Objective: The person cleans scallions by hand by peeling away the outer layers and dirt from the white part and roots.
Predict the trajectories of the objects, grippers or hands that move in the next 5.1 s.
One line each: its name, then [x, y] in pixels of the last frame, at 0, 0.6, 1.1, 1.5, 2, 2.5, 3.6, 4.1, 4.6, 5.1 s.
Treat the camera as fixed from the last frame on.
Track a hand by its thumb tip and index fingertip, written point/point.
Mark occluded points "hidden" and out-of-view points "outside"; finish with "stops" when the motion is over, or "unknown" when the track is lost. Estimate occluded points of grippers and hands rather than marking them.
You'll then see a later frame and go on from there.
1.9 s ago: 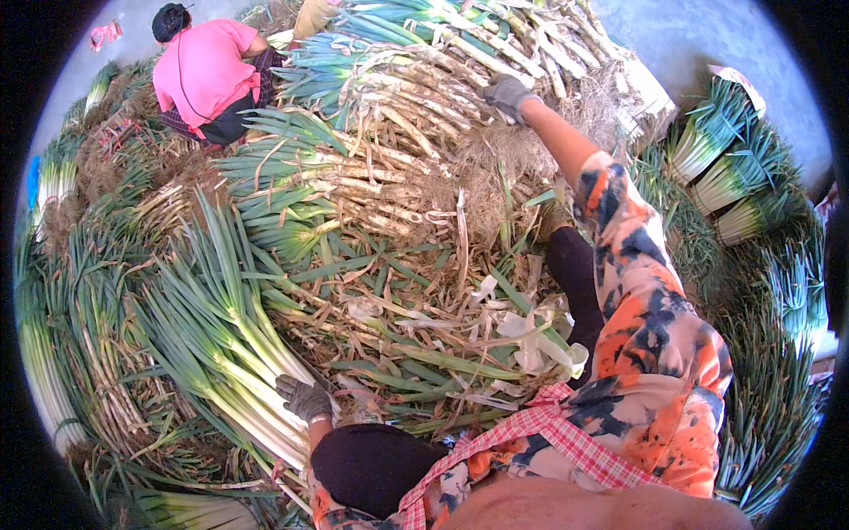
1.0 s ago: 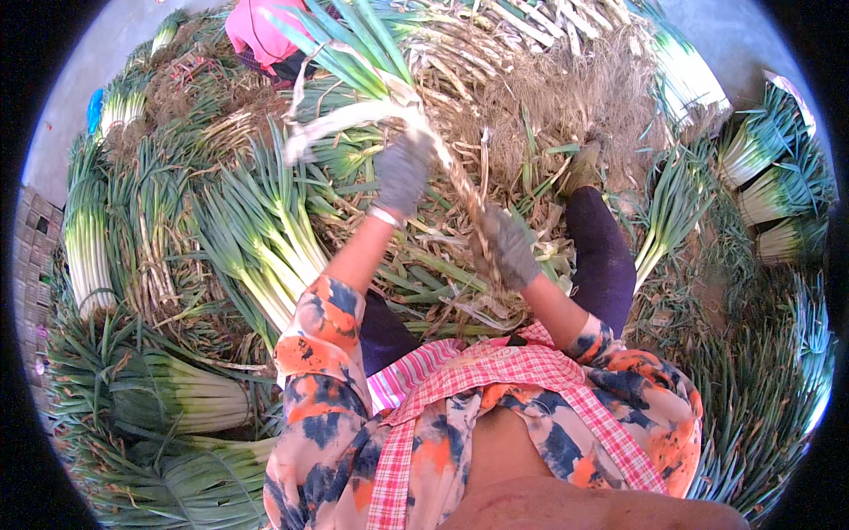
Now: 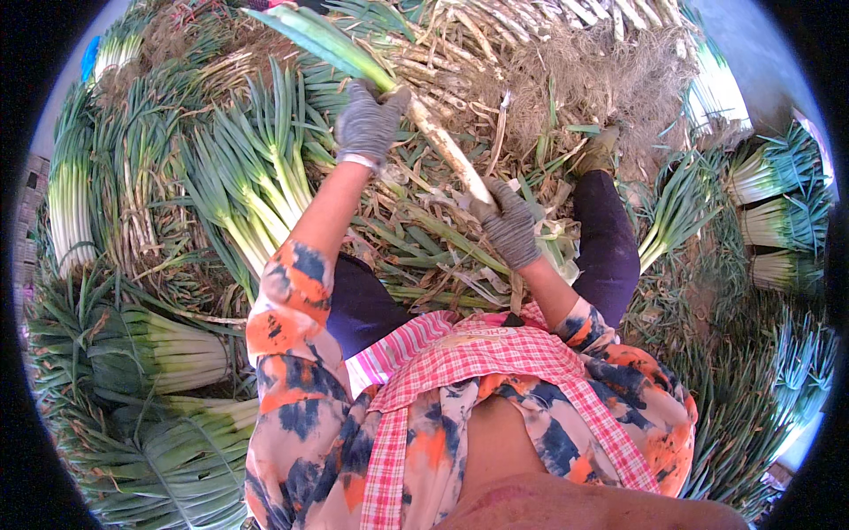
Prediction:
scallion with green leaves: [405, 101] [405, 117] [394, 123] [376, 107] [384, 121] [368, 115] [281, 146] [288, 127] [329, 112] [321, 116]
left hand: [403, 85]/[386, 92] [371, 84]/[377, 89] [374, 88]/[371, 94] [352, 75]/[356, 84] [376, 84]/[379, 90] [333, 80]/[348, 79] [218, 133]/[239, 124] [209, 122]/[235, 84] [278, 85]/[312, 80] [263, 94]/[310, 87]
right hand: [481, 200]/[485, 179] [501, 207]/[483, 213] [436, 153]/[438, 147] [477, 223]/[464, 220] [465, 244]/[469, 229] [412, 86]/[418, 87] [541, 280]/[533, 264] [433, 206]/[422, 173] [378, 127]/[392, 112] [414, 170]/[408, 152]

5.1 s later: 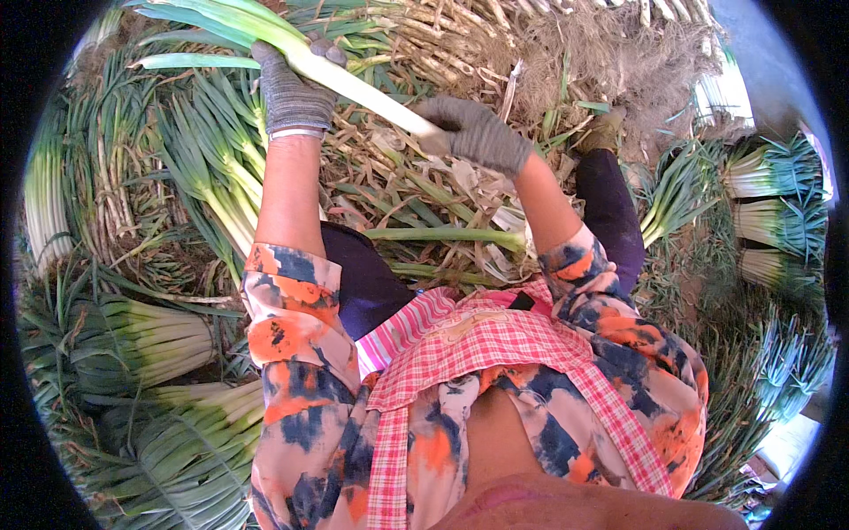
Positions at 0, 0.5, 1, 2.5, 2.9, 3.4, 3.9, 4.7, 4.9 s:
scallion with green leaves: [318, 69] [317, 92] [306, 94] [210, 158] [263, 173] [271, 139] [271, 139] hidden hidden
scallion with green leaves: hidden hidden hidden hidden hidden hidden outside [488, 33] [473, 33]
left hand: [245, 46]/[302, 38] [231, 45]/[275, 44] [217, 74]/[248, 63] [165, 100]/[158, 88] [286, 174]/[264, 182] [285, 197]/[253, 213] [288, 190]/[258, 203] [429, 32]/[425, 17] outside
right hand: [426, 137]/[417, 116] [535, 192]/[533, 186] [491, 187]/[496, 158] [331, 188]/[320, 162] [456, 225]/[456, 215] [474, 51]/[474, 48] outside [563, 201]/[543, 177] [542, 211]/[527, 183]

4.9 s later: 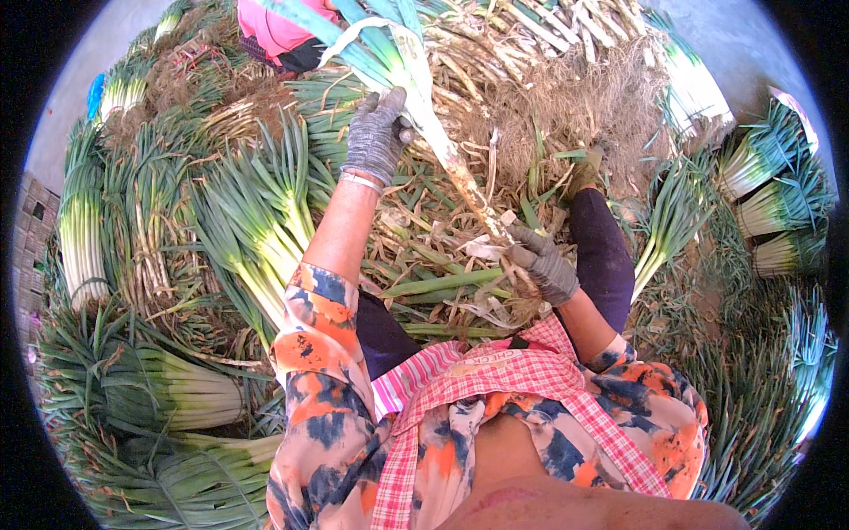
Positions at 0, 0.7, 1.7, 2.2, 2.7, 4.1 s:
scallion with green leaves: [427, 122] [425, 128] [412, 177] [363, 170] [333, 199] [255, 252]
left hand: [401, 97]/[399, 90] [447, 233]/[434, 223] [389, 158]/[389, 147] [333, 133]/[341, 127] [270, 158]/[280, 151] [228, 209]/[221, 204]
right hand: [511, 253]/[499, 234] [507, 234]/[497, 228] [432, 184]/[424, 186] [501, 316]/[502, 312] [476, 275]/[464, 275] [425, 270]/[425, 256]

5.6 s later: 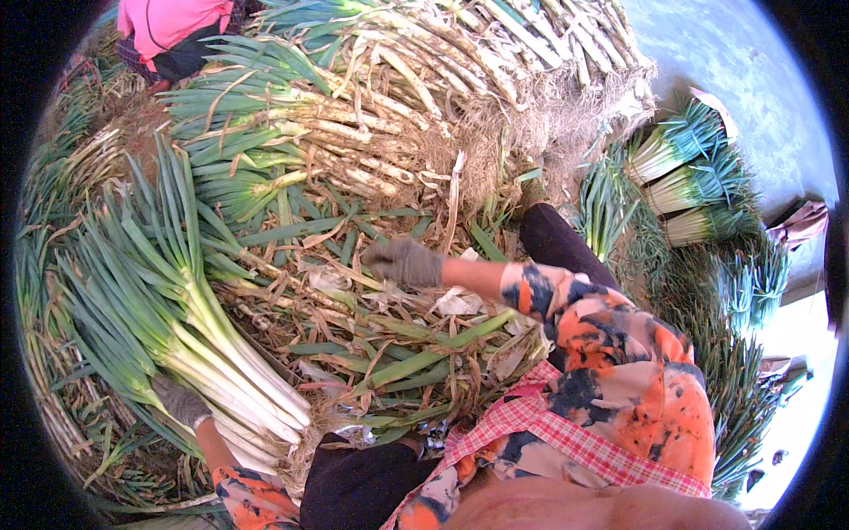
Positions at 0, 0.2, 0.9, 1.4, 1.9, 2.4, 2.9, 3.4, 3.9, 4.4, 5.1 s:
thick scallion with green leaves: [427, 56] [427, 56] [523, 48] [569, 150] [524, 159] [431, 245] [419, 244] [272, 245] [393, 163] [405, 223] [299, 214]
left hand: [175, 385]/[158, 370] [176, 392]/[161, 375] [229, 395]/[213, 392] [547, 114]/[487, 87] [466, 228]/[441, 205] [352, 177]/[349, 160] [339, 169]/[337, 153] [181, 189]/[188, 182] [374, 230]/[364, 194] [315, 185]/[310, 178] [234, 177]/[236, 159]
right hand: [377, 269]/[373, 261] [412, 135]/[411, 124] [544, 137]/[552, 117] [547, 297]/[560, 274] [540, 296]/[534, 276] [450, 201]/[448, 182] [422, 198]/[407, 171] [510, 312]/[497, 300] [476, 320]/[467, 275] [483, 318]/[489, 274] [496, 287]/[469, 278]

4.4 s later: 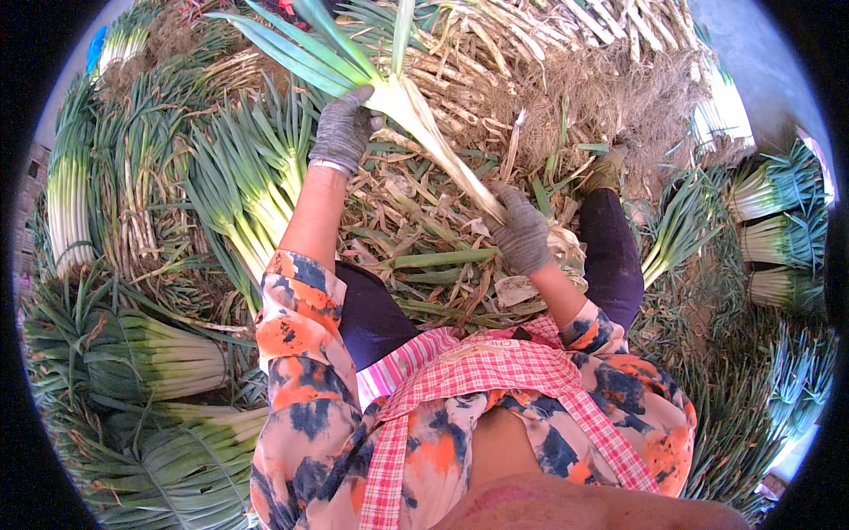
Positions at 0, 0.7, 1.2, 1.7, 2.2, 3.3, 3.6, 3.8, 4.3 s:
thick scallion with green leaves: [405, 109] [362, 108] [299, 145] [319, 128] [342, 115] [356, 133] [360, 133] [379, 135] [405, 128]
left hand: [367, 88]/[369, 87] [326, 80]/[333, 75] [249, 113]/[255, 108] [274, 96]/[283, 95] [304, 85]/[313, 77] [320, 91]/[333, 91] [333, 90]/[346, 91] [352, 82]/[370, 80] [391, 78]/[417, 79]
right hand: [483, 220]/[496, 184] [493, 191]/[480, 185] [539, 296]/[537, 276] [408, 202]/[414, 161] [430, 177]/[434, 170] [418, 157]/[432, 151] [414, 144]/[431, 142] [396, 107]/[402, 103] [467, 17]/[468, 14]

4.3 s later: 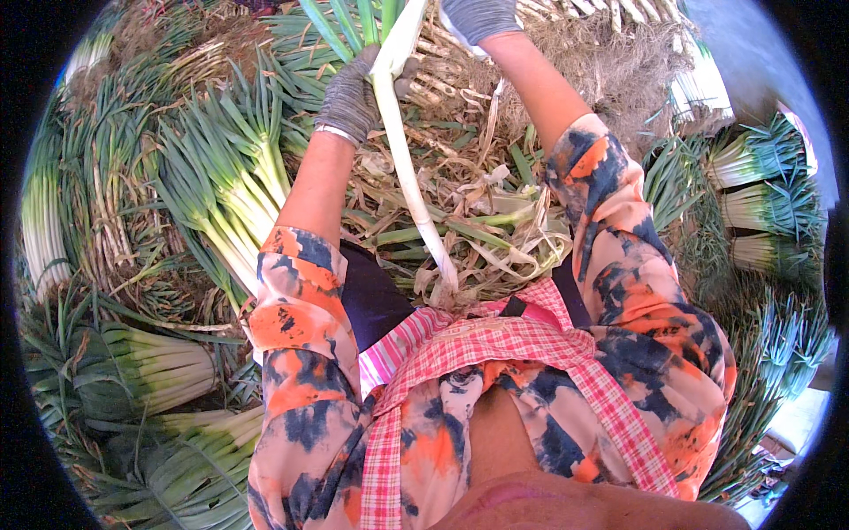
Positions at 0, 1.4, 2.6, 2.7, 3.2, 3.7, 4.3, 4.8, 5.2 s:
thick scallion with green leaves: [386, 99] [355, 88] [311, 116] [321, 112] [284, 148] [296, 116] [229, 225] [245, 209] [245, 209]
scallion with brown outer skin: [406, 126] [406, 126] [406, 126] [406, 126] [406, 126] [406, 126] [406, 126] [406, 126] [386, 124]
left hand: [371, 47]/[398, 48] [310, 32]/[345, 40] [256, 71]/[271, 70] [261, 65]/[278, 70] [228, 121]/[240, 122] [236, 70]/[251, 65] [237, 213]/[220, 210] [256, 247]/[244, 243] [261, 256]/[251, 248]
right hand: outside [399, 240]/[390, 239] [514, 215]/[506, 190] [481, 169]/[465, 156] [547, 258]/[537, 252] [426, 211]/[417, 189] [336, 273]/[325, 251] [427, 165]/[428, 161] [436, 160]/[438, 140]

